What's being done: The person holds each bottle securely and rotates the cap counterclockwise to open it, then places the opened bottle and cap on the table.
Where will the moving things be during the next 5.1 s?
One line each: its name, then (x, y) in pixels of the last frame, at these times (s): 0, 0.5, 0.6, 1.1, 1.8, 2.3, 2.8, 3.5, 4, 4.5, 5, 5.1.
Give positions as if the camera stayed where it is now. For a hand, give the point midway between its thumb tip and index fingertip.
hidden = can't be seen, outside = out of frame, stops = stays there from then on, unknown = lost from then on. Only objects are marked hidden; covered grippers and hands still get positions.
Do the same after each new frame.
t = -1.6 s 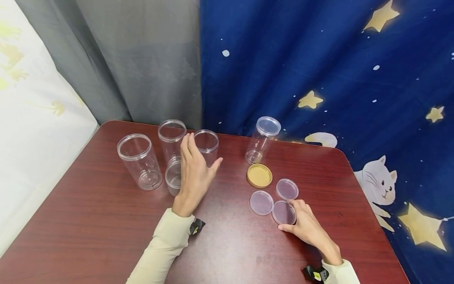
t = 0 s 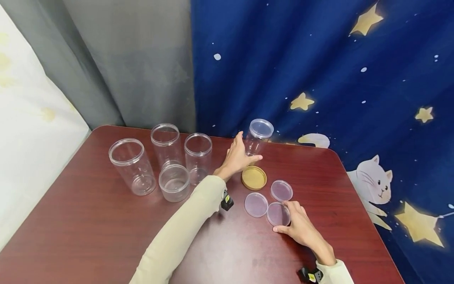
clear plastic jar: (255, 144) (255, 143) (255, 143) (255, 142) (250, 139) (248, 147) (239, 154) (233, 166) stops
translucent plastic lid: (262, 128) (261, 128) (261, 127) (261, 127) (256, 123) (257, 129) (247, 132) (242, 146) (243, 148) (245, 150) (244, 153) (246, 155)
left hand: (247, 144) (248, 144) (249, 144) (250, 144) (245, 142) (241, 149) (237, 152) (231, 163) (230, 165) (231, 167) stops
right hand: (275, 217) (274, 216) (274, 217) (274, 217) (274, 216) (273, 216) (273, 216) (273, 215) (272, 215) (273, 200) (269, 179) (266, 175)

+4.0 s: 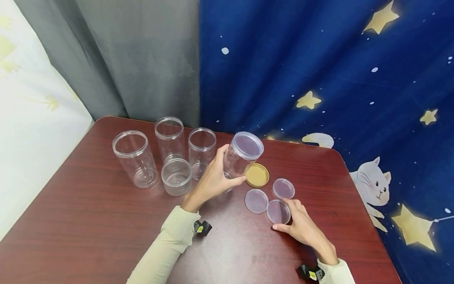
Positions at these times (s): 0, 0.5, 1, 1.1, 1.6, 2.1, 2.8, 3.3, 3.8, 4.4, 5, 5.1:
clear plastic jar: (238, 164) (238, 165) (237, 165) (237, 166) (240, 168) (241, 170) (240, 177) (240, 177) (241, 181) (242, 184) (241, 178) (241, 178)
translucent plastic lid: (248, 145) (250, 148) (250, 150) (251, 152) (255, 156) (256, 159) (254, 159) (249, 161) (249, 164) (252, 167) (250, 161) (249, 161)
left hand: (234, 162) (235, 164) (235, 166) (236, 167) (238, 170) (239, 172) (243, 174) (244, 173) (245, 175) (247, 179) (244, 170) (244, 170)
right hand: (274, 213) (276, 199) (273, 177) (270, 174) (256, 162) (248, 160) (244, 159) (238, 163) (235, 171) (239, 174) (243, 157) (242, 158)

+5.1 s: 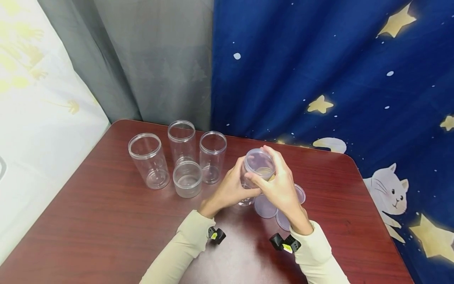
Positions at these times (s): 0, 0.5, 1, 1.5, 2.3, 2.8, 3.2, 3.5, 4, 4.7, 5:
right hand: (252, 161) (249, 162) (247, 166) (247, 170) (253, 165) (253, 162) (252, 163) (252, 164) (252, 167) (255, 169) (258, 163)

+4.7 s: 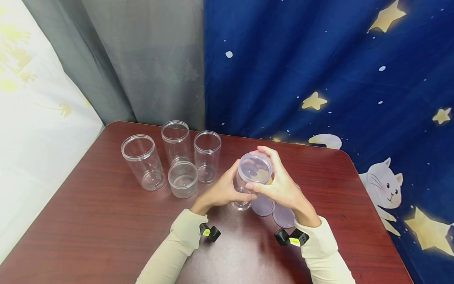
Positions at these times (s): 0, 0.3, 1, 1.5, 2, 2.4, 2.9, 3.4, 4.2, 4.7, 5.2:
clear plastic jar: (246, 185) (245, 179) (244, 177) (244, 179) (245, 180) (245, 180) (245, 176) (244, 175) (244, 177) (244, 179) (244, 175)
translucent plastic lid: (255, 169) (252, 161) (251, 159) (251, 161) (253, 162) (252, 162) (252, 158) (252, 158) (252, 159) (252, 160) (251, 157)
left hand: (251, 178) (248, 173) (247, 172) (248, 173) (249, 175) (248, 174) (246, 169) (245, 168) (247, 171) (248, 173) (245, 167)
right hand: (249, 167) (252, 162) (248, 162) (251, 161) (252, 163) (253, 160) (250, 159) (246, 159) (251, 160) (252, 161) (253, 157)

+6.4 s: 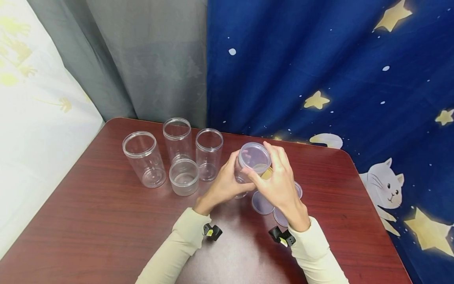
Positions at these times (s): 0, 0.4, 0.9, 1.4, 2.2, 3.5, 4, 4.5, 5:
clear plastic jar: (245, 174) (245, 176) (245, 177) (245, 176) (245, 173) (235, 177) (221, 181) (215, 182) (214, 181)
translucent plastic lid: (255, 158) (254, 159) (254, 160) (253, 159) (255, 160) (276, 157) (284, 159) (289, 162) (289, 165)
left hand: (248, 167) (249, 170) (249, 172) (248, 169) (248, 169) (236, 171) (221, 176) (214, 176) (213, 177)
right hand: (250, 156) (250, 157) (249, 159) (249, 159) (247, 159) (268, 153) (278, 157) (285, 161) (287, 164)

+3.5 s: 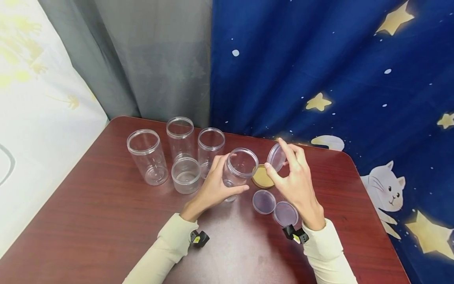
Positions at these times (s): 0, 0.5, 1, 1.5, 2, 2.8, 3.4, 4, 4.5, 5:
clear plastic jar: (236, 176) (222, 180) (216, 180) stops
translucent plastic lid: (277, 157) (285, 160) (290, 162) (290, 165) (289, 168) (288, 170) (287, 171) stops
left hand: (237, 170) (223, 175) (215, 175) stops
right hand: (268, 152) (279, 157) (286, 161) (288, 165) (288, 168) (287, 169) (287, 170) (284, 170) stops

